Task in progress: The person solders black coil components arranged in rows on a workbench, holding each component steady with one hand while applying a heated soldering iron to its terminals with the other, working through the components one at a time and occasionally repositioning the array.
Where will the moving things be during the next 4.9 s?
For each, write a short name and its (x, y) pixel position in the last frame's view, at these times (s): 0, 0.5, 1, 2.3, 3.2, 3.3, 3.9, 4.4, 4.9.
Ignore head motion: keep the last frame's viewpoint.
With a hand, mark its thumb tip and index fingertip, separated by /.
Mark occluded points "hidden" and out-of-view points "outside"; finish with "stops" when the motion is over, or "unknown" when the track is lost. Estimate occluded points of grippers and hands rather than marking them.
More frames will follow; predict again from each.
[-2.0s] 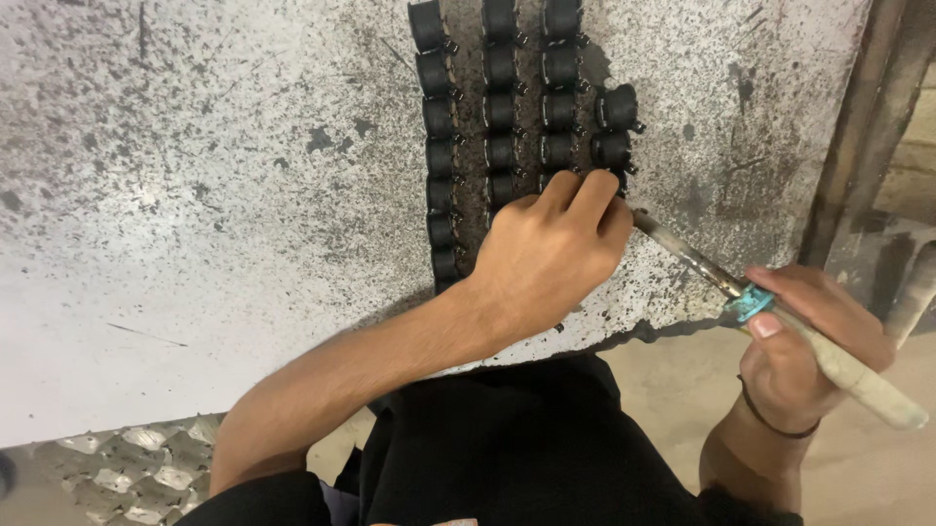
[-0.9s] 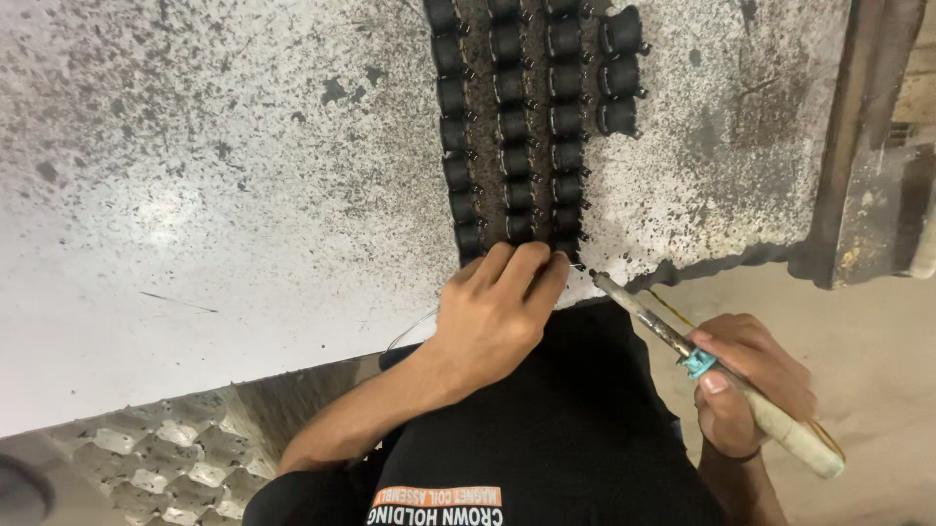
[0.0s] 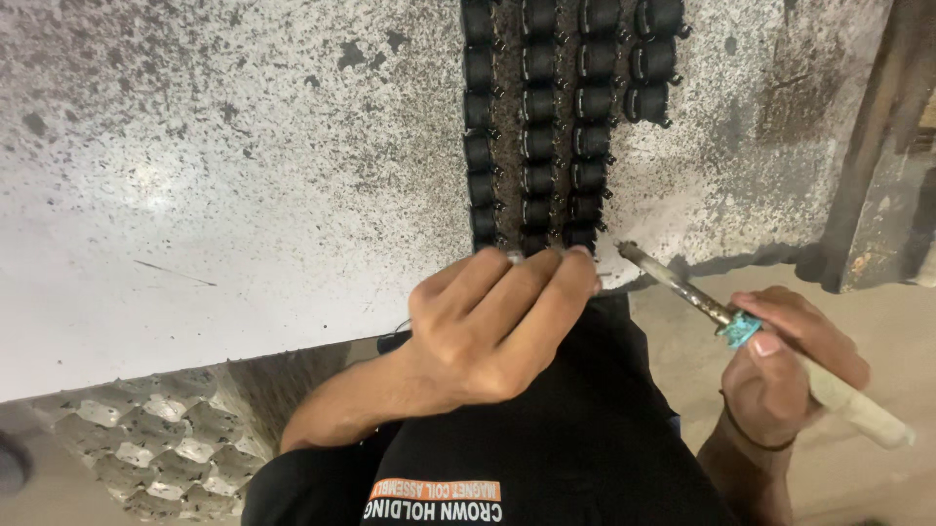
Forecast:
soldering iron with cream handle and teal collar: (756, 338) (728, 325) (759, 316) (760, 265) (745, 256) (744, 252) (778, 215) (763, 202) (792, 174)
thin solder wire: (412, 323) (453, 292) (414, 319) hidden hidden hidden hidden hidden (430, 319)
left hand: (559, 263)/(573, 247) (566, 256)/(577, 226) (561, 254)/(572, 229) (590, 159)/(607, 129) (585, 183)/(596, 164) (587, 182)/(599, 159) (570, 132)/(588, 98) (585, 145)/(599, 124) (598, 57)/(630, 7)
right hand: (765, 337)/(744, 305) (730, 325)/(724, 291) (761, 304)/(756, 268) (769, 262)/(771, 236) (724, 247)/(734, 214) (719, 241)/(735, 213) (786, 218)/(814, 190) (745, 191)/(763, 170) (805, 173)/(810, 135)

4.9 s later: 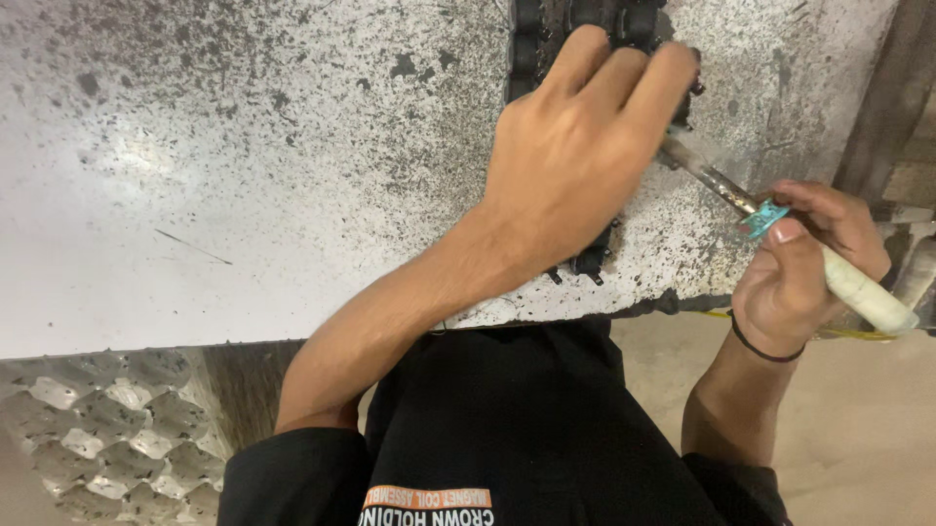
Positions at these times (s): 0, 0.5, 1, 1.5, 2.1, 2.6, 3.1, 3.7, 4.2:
soldering iron with cream handle and teal collar: (780, 228) (780, 208) (807, 194) (802, 174) (810, 137) (820, 125) (821, 111) (840, 100) (837, 67)
thin solder wire: (450, 320) (453, 320) (463, 319) (471, 295) (478, 290) (463, 288) (472, 285) (456, 285) (469, 274)
left hand: (634, 104)/(671, 66) (601, 132)/(616, 119) (610, 141)/(637, 106) (607, 96)/(624, 73) (626, 97)/(649, 70) outside (629, 55)/(643, 42) outside outside
right hand: (791, 229)/(796, 196) (782, 201)/(780, 184) (806, 178)/(812, 155) (804, 166)/(809, 148) (797, 138)/(808, 114) (834, 121)/(842, 89) (812, 104)/(823, 78) (852, 84)/(851, 63) (846, 55)/(849, 33)

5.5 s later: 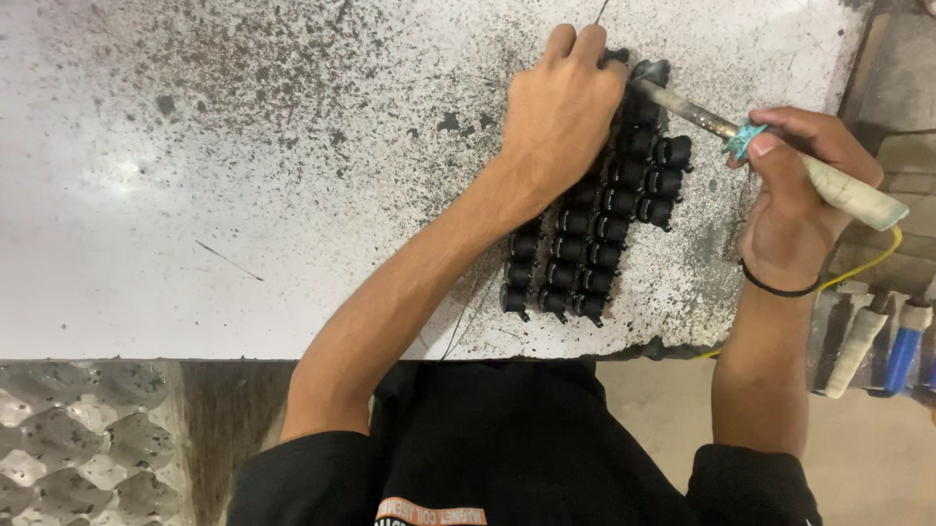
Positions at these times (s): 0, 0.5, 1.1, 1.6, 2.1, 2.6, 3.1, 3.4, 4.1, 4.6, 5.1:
soldering iron with cream handle and teal collar: (762, 148) (761, 136) (751, 186) (744, 184) (752, 163) (734, 226) (734, 210) (752, 213) (720, 256) (740, 253) (706, 296)
left hand: (595, 89)/(603, 73) (616, 83)/(621, 70) (578, 110)/(596, 78) (589, 129)/(595, 116) (595, 121)/(608, 96) (570, 160)/(582, 143) (585, 156)/(594, 142) (570, 154)/(593, 124) (575, 199)/(585, 182) (569, 190)/(585, 169) (556, 225)/(572, 211)
right hand: (766, 138)/(763, 118) (757, 127)/(751, 107) (764, 175)/(757, 160) (743, 174)/(745, 152) (754, 153)/(751, 135) (743, 224)/(740, 207) (724, 196)/(726, 177) (755, 211)/(752, 189) (715, 245)/(718, 230) (741, 249)/(738, 230) (713, 297)/(713, 277)

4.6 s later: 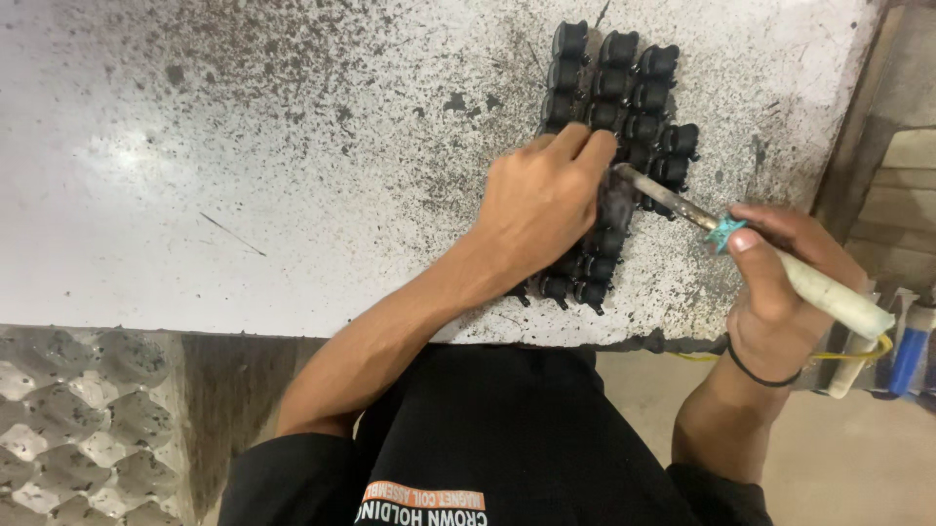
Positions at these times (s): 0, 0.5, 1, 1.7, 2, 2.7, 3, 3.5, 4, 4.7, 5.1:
soldering iron with cream handle and teal collar: (744, 244) (709, 289) (707, 281) (697, 316) (697, 313) (692, 335) (685, 349) (679, 346) (687, 358) (670, 376) (669, 368)
thin solder wire: hidden hidden hidden hidden hidden hidden hidden hidden (564, 250) (446, 319) (435, 325)
left hand: (574, 177)/(591, 156) (560, 213)/(576, 199) (576, 219)/(592, 198) (559, 235)/(577, 223) (570, 241)/(577, 229) (540, 274)/(555, 230) (561, 274)/(571, 249) (564, 273)/(575, 254) (519, 272)/(546, 243) (555, 298)/(565, 278) (550, 292)/(570, 271)
right hand: (745, 239)/(744, 220) (716, 289)/(717, 271) (697, 262)/(707, 247) (703, 316)/(702, 299) (692, 304)/(697, 290) (699, 333)/(699, 313) (690, 350)/(693, 328) (668, 329)/(678, 319) (695, 357)/(694, 334) (665, 367)/(673, 354) (664, 370)/(677, 348)

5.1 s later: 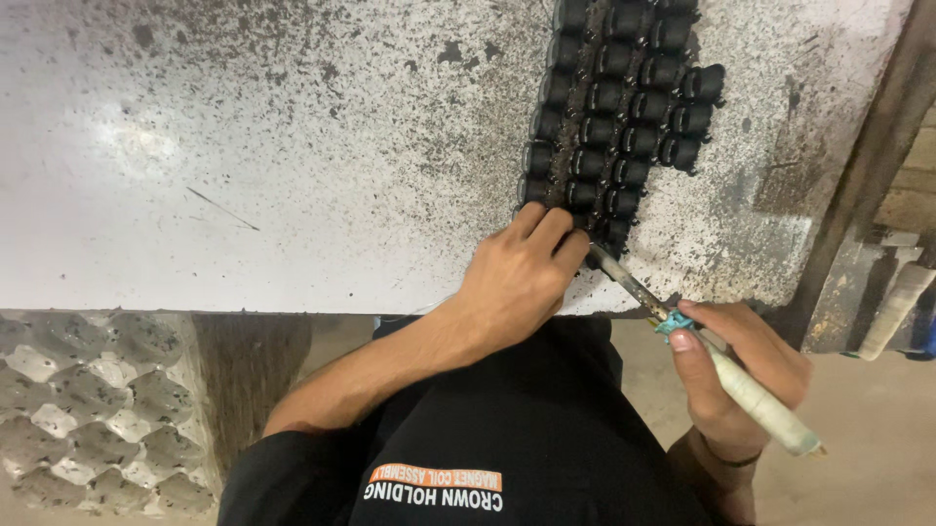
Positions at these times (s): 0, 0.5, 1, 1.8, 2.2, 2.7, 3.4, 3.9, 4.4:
soldering iron with cream handle and teal collar: (690, 338) (679, 378) (677, 370) (671, 353) (649, 368) (646, 370) (689, 329) (668, 339) (670, 332)
thin solder wire: (439, 300) (421, 302) (440, 299) (375, 299) (399, 302) (407, 300) (517, 261) (405, 287) (412, 285)
left hand: (560, 260)/(581, 237) (530, 286)/(556, 260) (549, 292)/(560, 272) (474, 274)/(511, 239) (496, 286)/(520, 268) (509, 294)/(525, 273) (474, 270)/(487, 247) (521, 264)/(527, 241) (526, 266)/(535, 244)
right hand: (685, 340)/(698, 316) (681, 379)/(691, 357) (672, 360)/(680, 344) (675, 356)/(680, 331) (641, 363)/(656, 336) (633, 363)/(648, 340) (698, 331)/(691, 309) (664, 333)/(672, 312) (656, 317)/(674, 301)

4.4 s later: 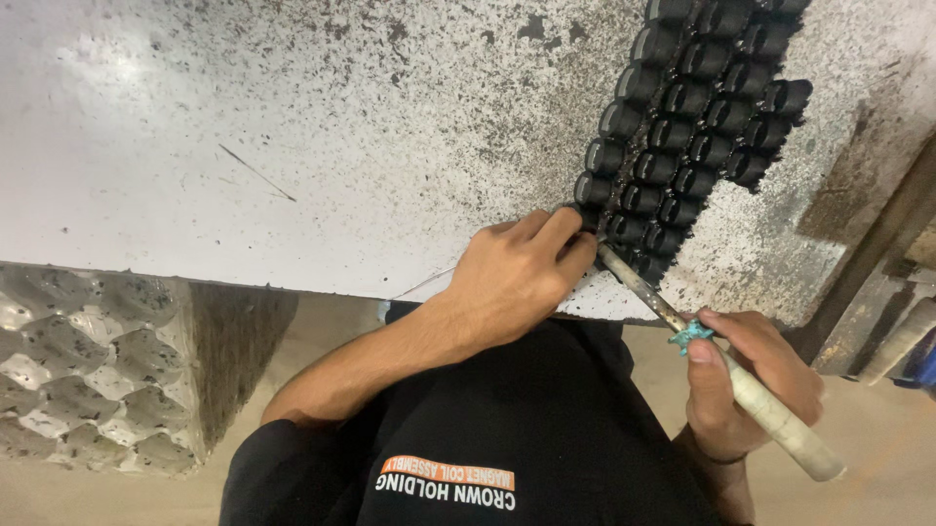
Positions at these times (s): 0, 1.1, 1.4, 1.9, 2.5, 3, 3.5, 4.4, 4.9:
soldering iron with cream handle and teal collar: (706, 351) (717, 325) (718, 321) (747, 289) (739, 288) (739, 283) (768, 258) (769, 240) (787, 226)
thin solder wire: (442, 273) (455, 267) (458, 267) (644, 167) (465, 262) (463, 257) (726, 176) hidden hidden
left hand: (564, 266)/(578, 245) (584, 235)/(596, 212) (582, 237)/(598, 214) (596, 193)/(624, 144) (591, 219)/(604, 186) (591, 208)/(606, 182) (624, 203)/(648, 177) (613, 163)/(620, 148) (662, 140)/(693, 116)
right hand: (696, 334)/(712, 319) (716, 318)/(731, 295) (701, 305)/(723, 285) (757, 290)/(757, 268) (739, 279)/(751, 257) (733, 268)/(744, 253) (779, 258)/(781, 238) (768, 224)/(777, 205) (807, 213)/(800, 197)

